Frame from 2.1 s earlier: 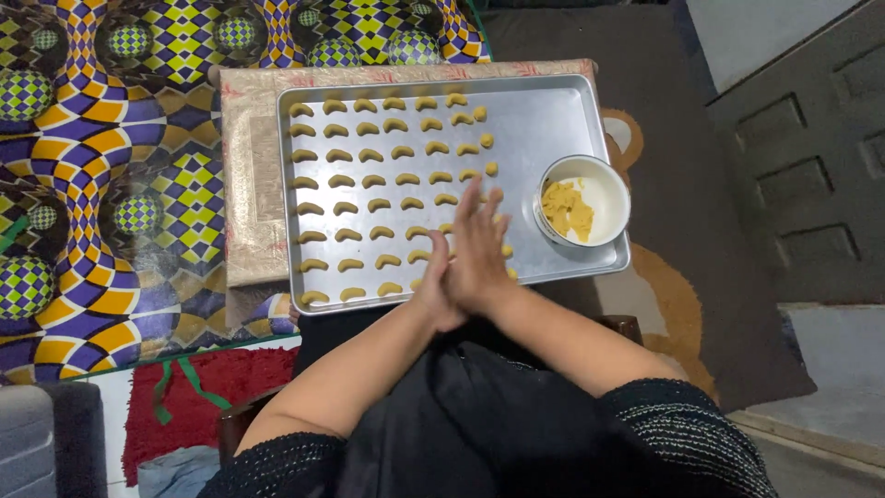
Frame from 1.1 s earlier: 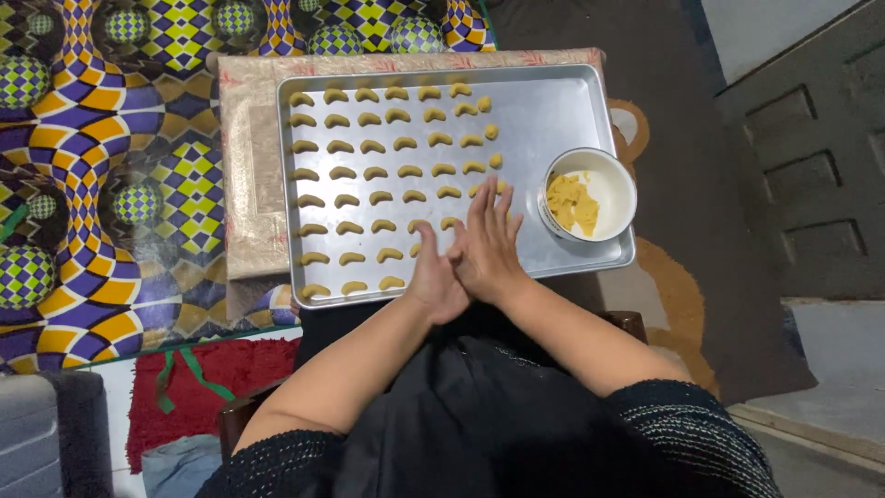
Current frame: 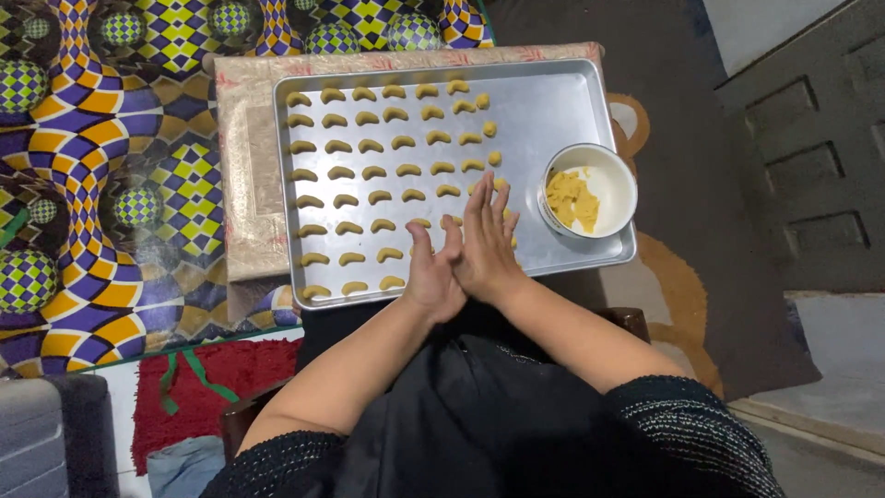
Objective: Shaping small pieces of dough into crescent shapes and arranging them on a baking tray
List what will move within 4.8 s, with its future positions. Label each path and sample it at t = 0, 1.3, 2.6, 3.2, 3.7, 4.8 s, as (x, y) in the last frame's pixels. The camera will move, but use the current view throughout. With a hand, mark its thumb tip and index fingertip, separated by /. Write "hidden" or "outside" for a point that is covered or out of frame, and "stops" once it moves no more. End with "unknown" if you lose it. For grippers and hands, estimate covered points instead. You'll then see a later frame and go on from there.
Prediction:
small yellow dough piece: hidden (444, 274) (469, 265) (469, 255) (501, 214) (493, 185)
left hand: (397, 223)/(463, 211) (397, 221)/(469, 205) (455, 223)/(458, 218) (456, 225)/(453, 218) (391, 201)/(401, 199) (406, 200)/(405, 203)
right hand: (438, 240)/(476, 186) (426, 280)/(458, 202) (466, 265)/(462, 258) (467, 262)/(464, 254) (502, 221)/(504, 207) (497, 192)/(498, 180)

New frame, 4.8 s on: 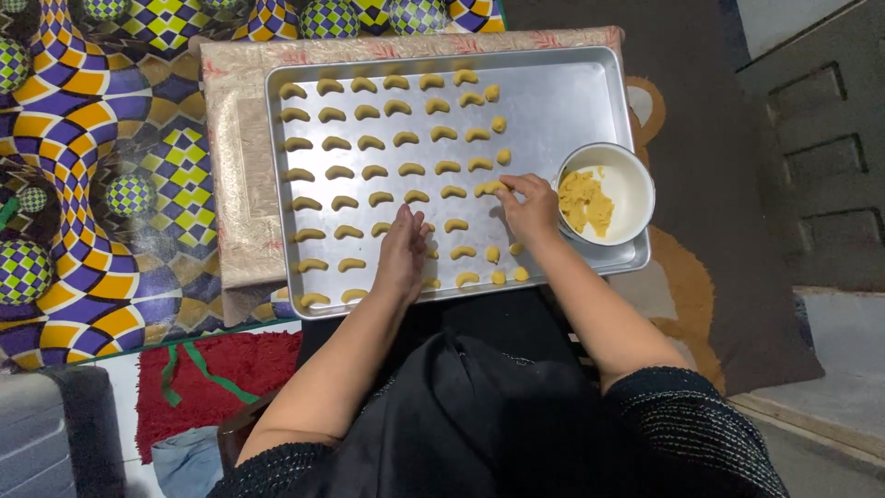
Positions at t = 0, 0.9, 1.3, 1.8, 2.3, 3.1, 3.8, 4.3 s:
small yellow dough piece: (494, 187) (485, 152) (488, 202) (486, 224) stops
small yellow dough piece: (492, 253) (492, 253) (492, 253) (492, 253) (492, 253) (492, 253) (492, 253) (469, 249)
left hand: (400, 207)/(401, 206) (409, 204)/(410, 203) (414, 209)/(416, 205) (421, 213)/(423, 210) (418, 212)/(419, 210) (421, 214)/(423, 212) (419, 217)/(422, 214) (429, 224)/(440, 223)
right hand: (499, 194)/(500, 181) (489, 161)/(491, 148) (494, 209)/(494, 195) (490, 227)/(489, 219) (488, 230)/(490, 217) (492, 207)/(493, 195) (507, 221)/(509, 213) (466, 263)/(472, 246)

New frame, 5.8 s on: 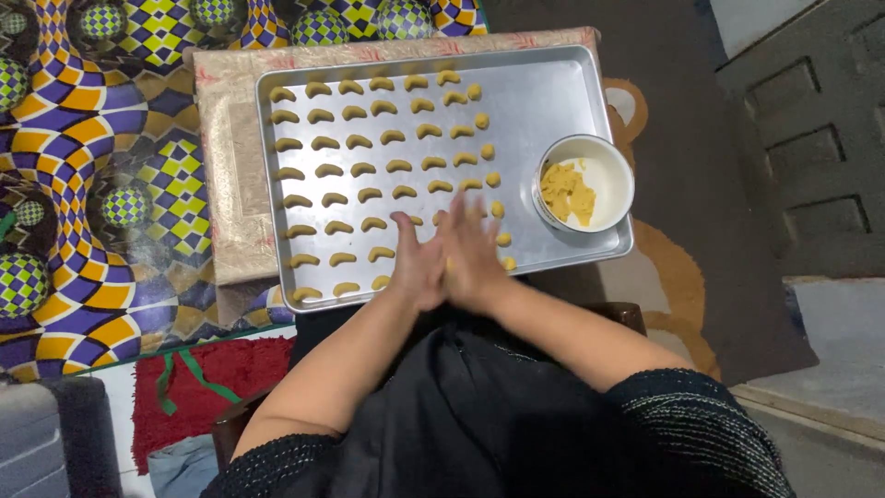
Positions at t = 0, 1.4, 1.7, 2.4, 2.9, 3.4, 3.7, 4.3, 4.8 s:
left hand: (390, 210)/(448, 222) (393, 214)/(473, 220) (383, 211)/(451, 215) (380, 210)/(450, 206) (384, 214)/(458, 197) (387, 221)/(448, 204) (390, 212)/(459, 190) (392, 223)/(453, 205) (374, 218)/(450, 198)
right hand: (423, 287)/(452, 206) (426, 250)/(463, 184) (426, 273)/(450, 203) (421, 289)/(443, 213) (426, 251)/(464, 185) (412, 308)/(439, 215) (415, 286)/(443, 207) (443, 233)/(478, 175) (437, 267)/(457, 193)

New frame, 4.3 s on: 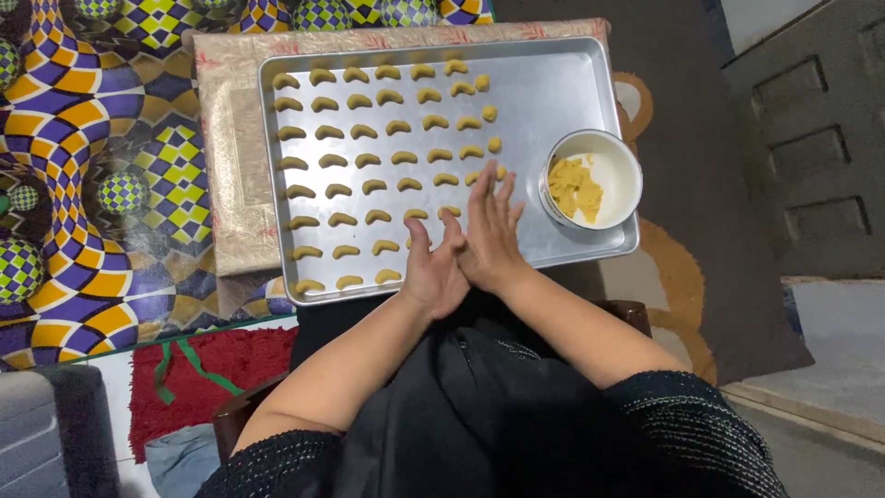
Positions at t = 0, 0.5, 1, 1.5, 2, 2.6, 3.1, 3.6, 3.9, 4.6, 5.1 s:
small yellow dough piece: hidden (448, 252) (456, 243) (467, 236) (505, 215) (490, 220) (497, 217) (407, 213) stops
left hand: (398, 220)/(458, 202) (380, 216)/(456, 195) (393, 205)/(419, 191) (444, 211)/(429, 188) (394, 189)/(400, 187) (426, 209)/(421, 208) (436, 224)/(427, 220) (458, 264)/(451, 254) (452, 278)/(446, 267) (418, 276)/(427, 275) (404, 275)/(418, 274)
right hand: (448, 230)/(484, 170) (443, 264)/(463, 189) (453, 256)/(450, 237) (466, 248)/(460, 239) (503, 237)/(505, 225) (490, 234)/(492, 231) (491, 234)/(499, 221) (525, 238)/(528, 235) (539, 253)/(538, 245) (534, 261)/(526, 264) (526, 258)/(517, 261)

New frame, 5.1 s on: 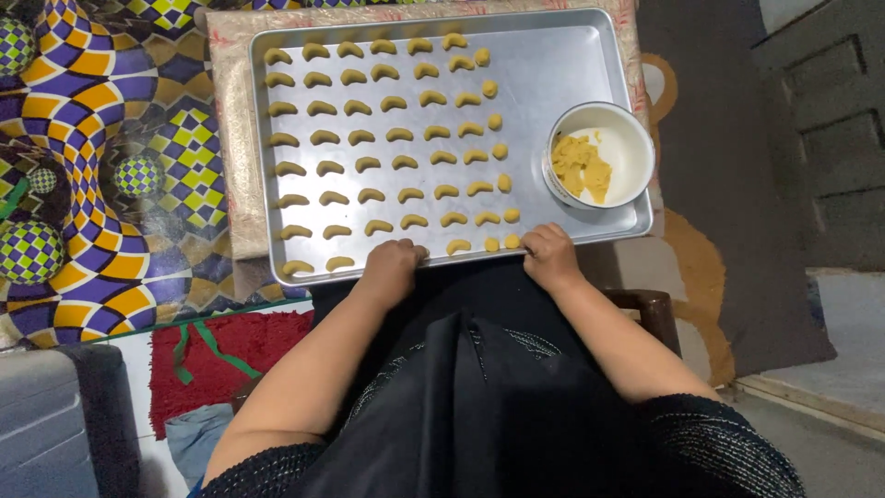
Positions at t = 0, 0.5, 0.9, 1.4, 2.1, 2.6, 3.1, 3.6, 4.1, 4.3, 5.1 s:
metal baking tray: (449, 144) (383, 143) (359, 138) (353, 123) stops
small yellow dough piece: (512, 241) (512, 241) (512, 241) (512, 241) (512, 241) (512, 241) (512, 241) (438, 225) (437, 226) (438, 222) hidden
left hand: (406, 260)/(419, 259) (331, 268)/(345, 263) (327, 267)/(336, 268) (327, 257)/(335, 261) (412, 245)/(407, 234) (413, 236)/(413, 216) (414, 224)/(408, 207) (414, 223)/(407, 208) (413, 227)/(408, 212) (410, 213)/(405, 208) (385, 177)/(454, 175)
right hand: (532, 245)/(523, 248) (462, 252)/(457, 258) (468, 262)/(466, 255) (466, 243)/(468, 250) (461, 218)/(463, 212) (426, 195)/(417, 168) (439, 210)/(434, 198) (426, 231)/(432, 227) (431, 229)/(440, 225) (431, 228)/(435, 222) (409, 255)/(419, 177)

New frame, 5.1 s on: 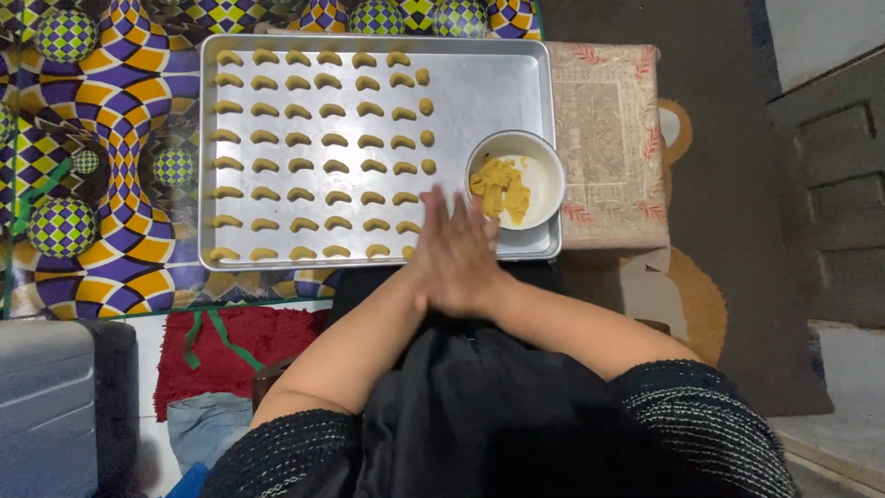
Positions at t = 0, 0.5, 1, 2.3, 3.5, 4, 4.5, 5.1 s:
left hand: (405, 192)/(474, 194) (398, 199)/(476, 187) (397, 207)/(469, 201) (409, 206)/(476, 203) (404, 201)/(487, 207) (427, 213)/(496, 226) (410, 206)/(487, 214) (419, 212)/(489, 222)
right hand: (422, 270)/(438, 194) (439, 239)/(470, 174) (420, 297)/(441, 207) (412, 309)/(439, 209) (452, 258)/(469, 185) (438, 248)/(471, 177) (430, 307)/(445, 214) (427, 272)/(453, 194)

